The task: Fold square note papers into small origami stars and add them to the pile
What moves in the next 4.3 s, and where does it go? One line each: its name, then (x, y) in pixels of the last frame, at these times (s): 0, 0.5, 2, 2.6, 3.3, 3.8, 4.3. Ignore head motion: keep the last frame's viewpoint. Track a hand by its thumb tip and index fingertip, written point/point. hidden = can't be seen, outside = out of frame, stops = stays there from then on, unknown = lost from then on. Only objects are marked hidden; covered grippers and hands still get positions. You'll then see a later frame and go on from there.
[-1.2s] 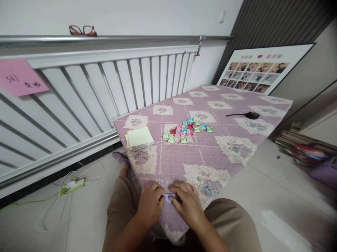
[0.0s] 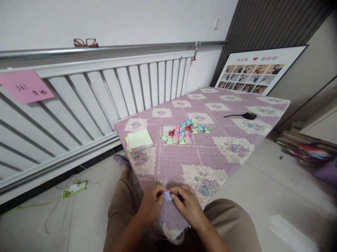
right hand: (172, 194)/(170, 194) (173, 194)/(171, 194) (173, 197)/(172, 193) (173, 193)/(174, 194) (172, 194)/(175, 199) stops

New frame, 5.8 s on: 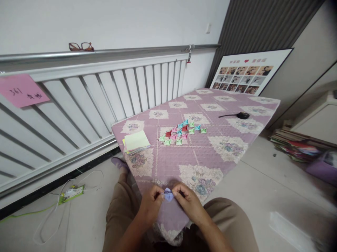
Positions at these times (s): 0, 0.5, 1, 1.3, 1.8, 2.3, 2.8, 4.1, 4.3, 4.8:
purple origami star: (168, 195) (168, 197) (169, 197) (169, 194) (165, 194) (162, 195) (161, 194) (167, 192) (172, 187) (175, 181)
left hand: (162, 195)/(163, 197) (163, 197)/(165, 198) (163, 196)/(164, 198) (160, 195)/(162, 196) (152, 197)/(156, 199) (152, 198)/(156, 198) (153, 198)/(159, 192) (158, 195)/(163, 196) (163, 191)/(168, 191) (165, 185)/(168, 185)
right hand: (173, 190)/(174, 197) (173, 195)/(173, 199) (175, 195)/(176, 199) (179, 191)/(179, 195) (177, 192)/(176, 195) (172, 195)/(169, 190) (167, 195)/(162, 193) (177, 190)/(175, 192) (185, 180)/(183, 182) (203, 157)/(203, 154)

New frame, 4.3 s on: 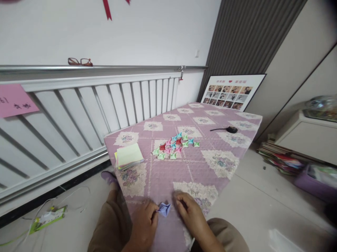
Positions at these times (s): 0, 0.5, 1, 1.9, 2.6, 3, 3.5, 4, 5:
purple origami star: (164, 209) (168, 200) (169, 163) (168, 162) stops
left hand: (155, 213)/(160, 213) (157, 205)/(160, 205) (163, 166)/(164, 168) (162, 166)/(162, 163) (165, 165)/(165, 165) (164, 165)/(165, 166) (165, 165)/(167, 162) (164, 164)/(168, 165) (162, 166)/(165, 161)
right hand: (178, 200)/(176, 202) (197, 172)/(196, 169) stops

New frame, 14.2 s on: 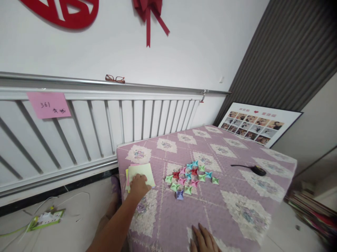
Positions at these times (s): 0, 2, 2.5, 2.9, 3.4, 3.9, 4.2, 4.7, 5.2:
light green note paper: (141, 174) (141, 174) (141, 173) (140, 165) (167, 234) outside outside outside outside
left hand: (148, 187)/(146, 181) (147, 184)/(146, 181) (147, 185)/(147, 184) (139, 177)/(141, 177) outside outside outside outside outside

